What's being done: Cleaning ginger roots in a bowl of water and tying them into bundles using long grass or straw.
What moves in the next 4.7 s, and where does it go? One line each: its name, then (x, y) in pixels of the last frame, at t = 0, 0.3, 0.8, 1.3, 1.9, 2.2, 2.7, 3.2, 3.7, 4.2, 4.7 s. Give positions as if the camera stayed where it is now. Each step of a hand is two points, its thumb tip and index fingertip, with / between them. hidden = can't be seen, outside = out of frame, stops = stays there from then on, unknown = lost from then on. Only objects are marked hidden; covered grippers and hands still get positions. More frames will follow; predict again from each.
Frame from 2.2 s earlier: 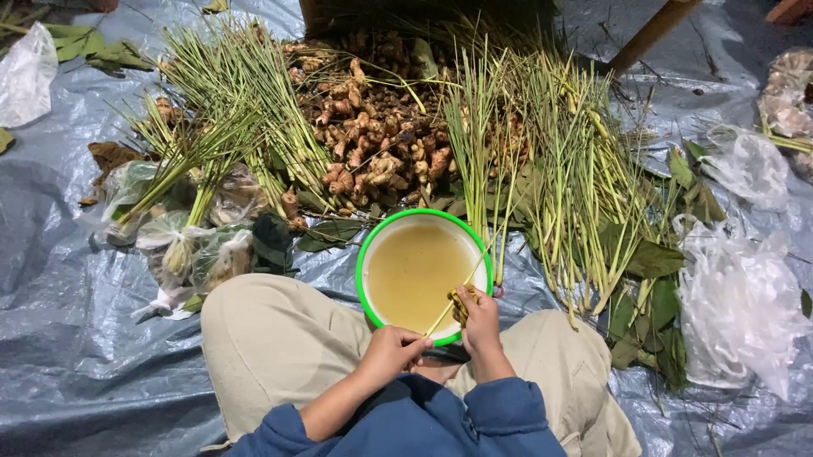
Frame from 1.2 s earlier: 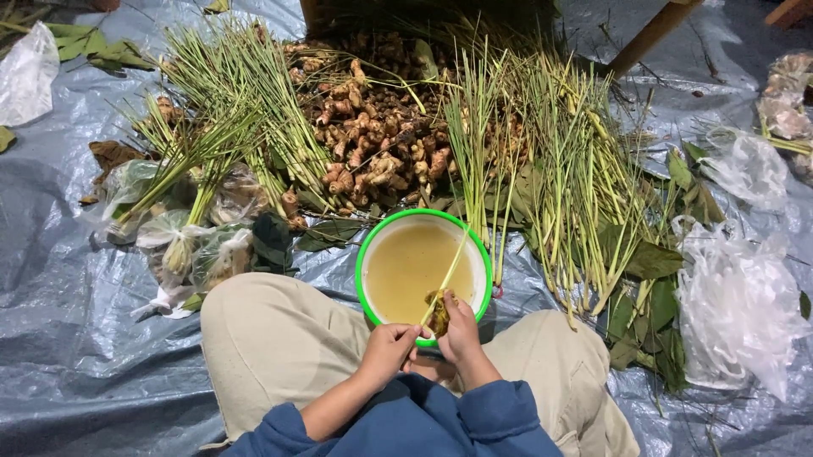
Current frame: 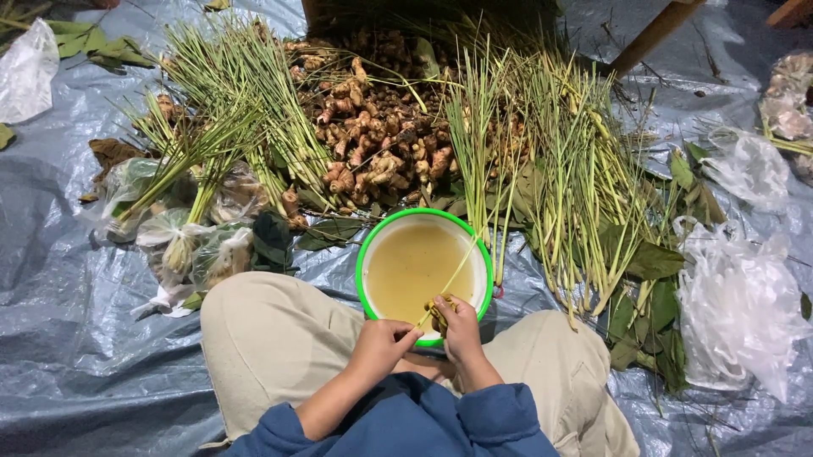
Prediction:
lemongrass stalk: (459, 269) (463, 279) (426, 319) (417, 326) (419, 322) (417, 323) (412, 335) (405, 340) (406, 339) (401, 342) (398, 345)
left hand: (415, 335)/(413, 332) (415, 343)/(411, 345) (418, 328)/(418, 340) (413, 335)/(413, 336) (407, 342)/(404, 343) (401, 345)/(400, 347) (411, 347)/(406, 355) (424, 315)/(424, 326) (420, 320)/(423, 331) (416, 325)/(418, 338) (414, 330)/(415, 342)

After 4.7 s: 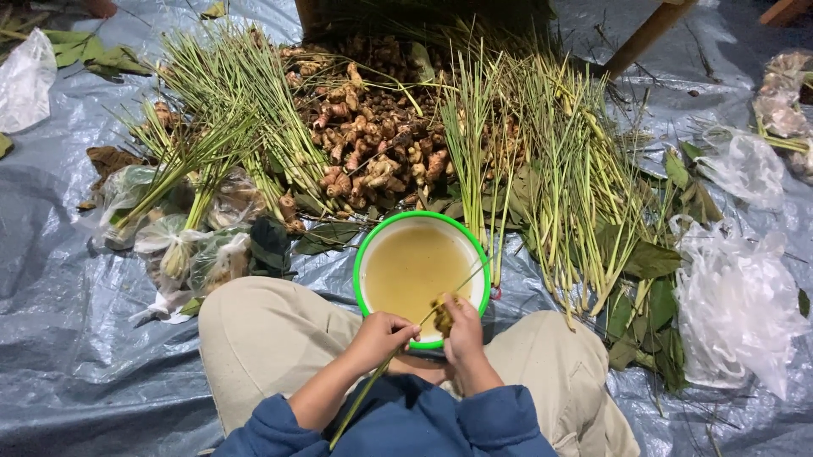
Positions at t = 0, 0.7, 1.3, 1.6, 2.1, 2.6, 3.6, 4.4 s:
lemongrass stalk: (399, 348) (393, 339) (386, 338) (380, 338) (367, 334) (333, 292) (372, 349) (399, 353)
small yellow-brown rag: (442, 314) (470, 303) (482, 300) (491, 297) (497, 295) (495, 296) (435, 310) (443, 310)
left hand: (414, 333)/(415, 345) (402, 335)/(403, 345) (396, 333)/(395, 346) (391, 333)/(389, 345) (377, 328)/(377, 341) (317, 265)/(330, 276) (410, 324)/(404, 320) (407, 314)/(417, 311)
right hand: (448, 293)/(442, 298) (478, 283)/(474, 286) (491, 279)/(483, 281) (504, 275)/(496, 280) (512, 277)/(505, 278) (514, 276)/(504, 282) (453, 292)/(421, 285) (461, 288)/(443, 290)

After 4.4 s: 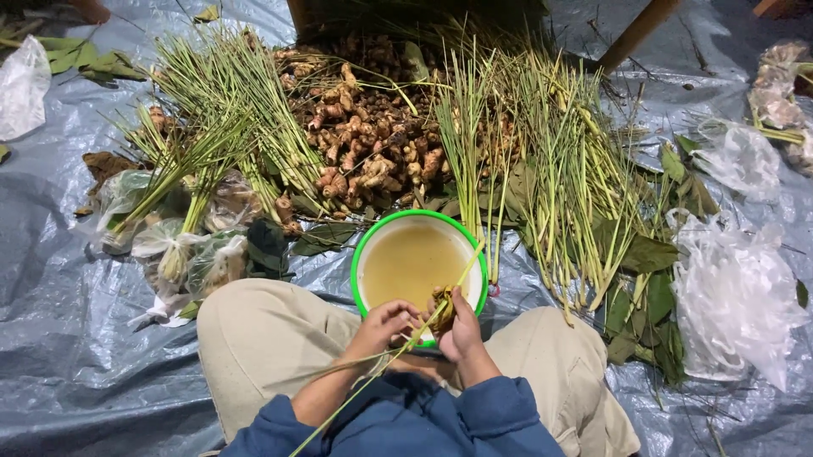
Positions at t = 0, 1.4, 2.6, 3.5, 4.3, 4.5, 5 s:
lemongrass stalk: (398, 353) (434, 341) (407, 340) (409, 327) (403, 338) (403, 340) (400, 345)
small yellow-brown rag: (441, 310) (442, 310) (447, 308) (426, 318) (439, 314) (443, 312) (455, 307)
left hand: (406, 314)/(415, 311) (440, 330)/(446, 345) (389, 360)/(413, 360) (411, 327)/(411, 339) (400, 343)/(399, 356) (401, 344)/(397, 356) (399, 347)/(391, 362)
right hand: (459, 288)/(441, 289) (459, 301)/(434, 299) (458, 290)/(448, 287) (429, 304)/(422, 306) (444, 297)/(436, 297) (449, 296)/(441, 295) (464, 291)/(456, 288)

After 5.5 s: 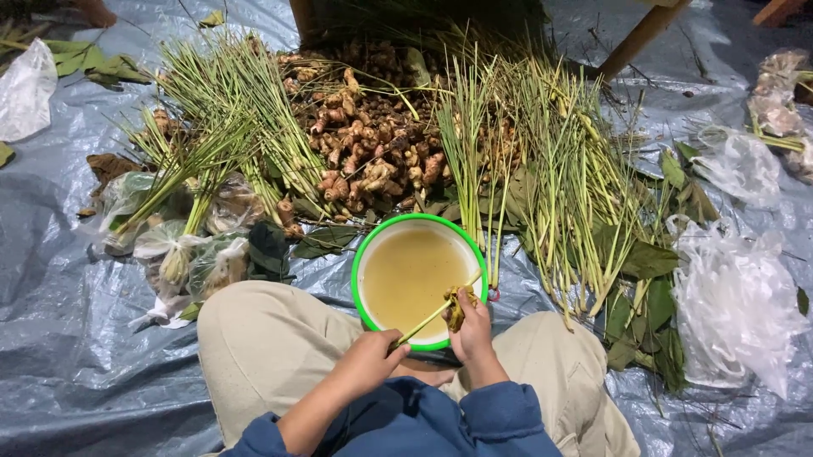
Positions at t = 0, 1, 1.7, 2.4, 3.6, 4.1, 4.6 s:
lemongrass stalk: (391, 348) (391, 354) (387, 354) (386, 357) (406, 350) (410, 343) (408, 331)
small yellow-brown rag: (455, 308) (440, 317) (448, 313) (453, 312) (448, 310) (428, 320) (420, 323)
left hand: (404, 349)/(398, 350) (419, 332)/(414, 337) (419, 335)/(415, 343) (418, 339)/(415, 346) (417, 342)/(417, 353) (408, 331)/(417, 340) (407, 326)/(409, 342)
right hand: (464, 292)/(454, 291) (446, 302)/(438, 302) (457, 298)/(447, 297) (463, 295)/(453, 294) (468, 290)/(446, 290) (433, 305)/(425, 307) (420, 312)/(411, 314)

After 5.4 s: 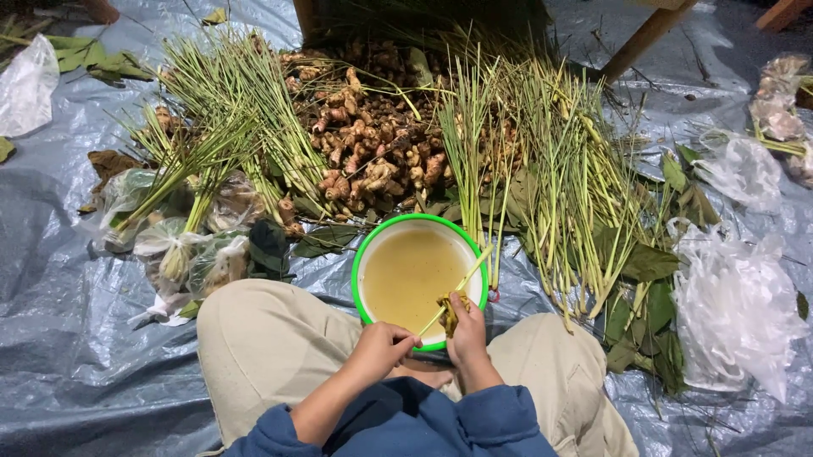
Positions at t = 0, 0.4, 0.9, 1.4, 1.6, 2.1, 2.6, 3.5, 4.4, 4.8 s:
small yellow-brown rag: (450, 314) (470, 305) (437, 317) (418, 325) (424, 323) (445, 315) (461, 309) (450, 311) (421, 325) (438, 322)
left hand: (413, 342)/(417, 350) (414, 347)/(416, 356) (412, 334)/(417, 342) (405, 326)/(408, 341) (407, 331)/(410, 345) (407, 342)/(406, 356) (404, 349)/(401, 365) (404, 340)/(406, 358) (403, 335)/(397, 352) (402, 341)/(398, 356)
right hand: (457, 296)/(448, 296) (481, 288)/(472, 287) (446, 300)/(437, 301) (418, 314)/(412, 317) (429, 308)/(422, 310) (453, 299)/(447, 297) (472, 292)/(462, 291) (461, 294)/(453, 293) (424, 312)/(414, 314) (444, 302)/(436, 304)

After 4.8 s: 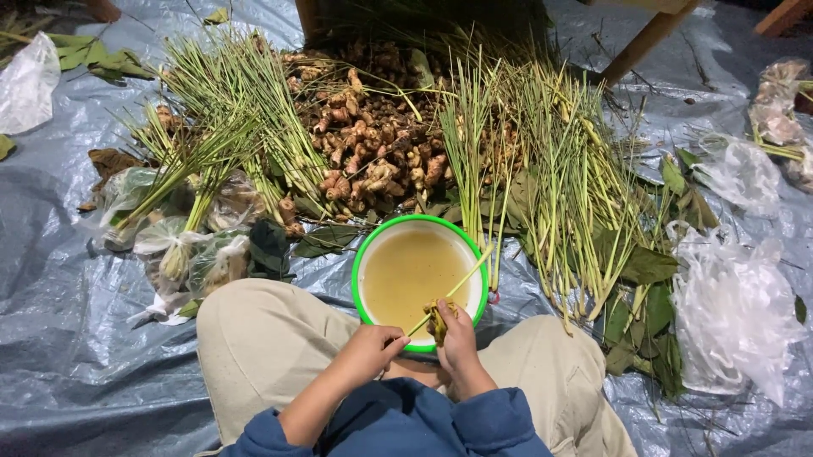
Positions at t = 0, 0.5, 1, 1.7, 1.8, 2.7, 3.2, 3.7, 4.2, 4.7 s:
lemongrass stalk: (403, 339) (404, 341) (398, 340) (392, 338) (391, 339) (385, 354) (385, 354) (385, 355) (385, 355) (393, 360)
small yellow-brown rag: (438, 322) (458, 312) (451, 315) (433, 325) (433, 325) (449, 317) (460, 313) stops
left hand: (402, 341)/(399, 356) (397, 349)/(390, 364) (402, 342)/(397, 353) (416, 331)/(419, 342) (415, 331)/(419, 341) (411, 337)/(414, 347) (413, 339)/(414, 349) (413, 340)/(414, 349) (412, 340)/(413, 350) (413, 343)/(420, 352)
right hand: (444, 303)/(436, 305) (467, 295)/(459, 294) (462, 298)/(451, 298) (436, 313)/(424, 318) (436, 312)/(424, 316) (461, 301)/(450, 301) (473, 299)/(462, 296) (480, 296)/(468, 294) (484, 293)/(469, 294) (486, 292)/(463, 289)

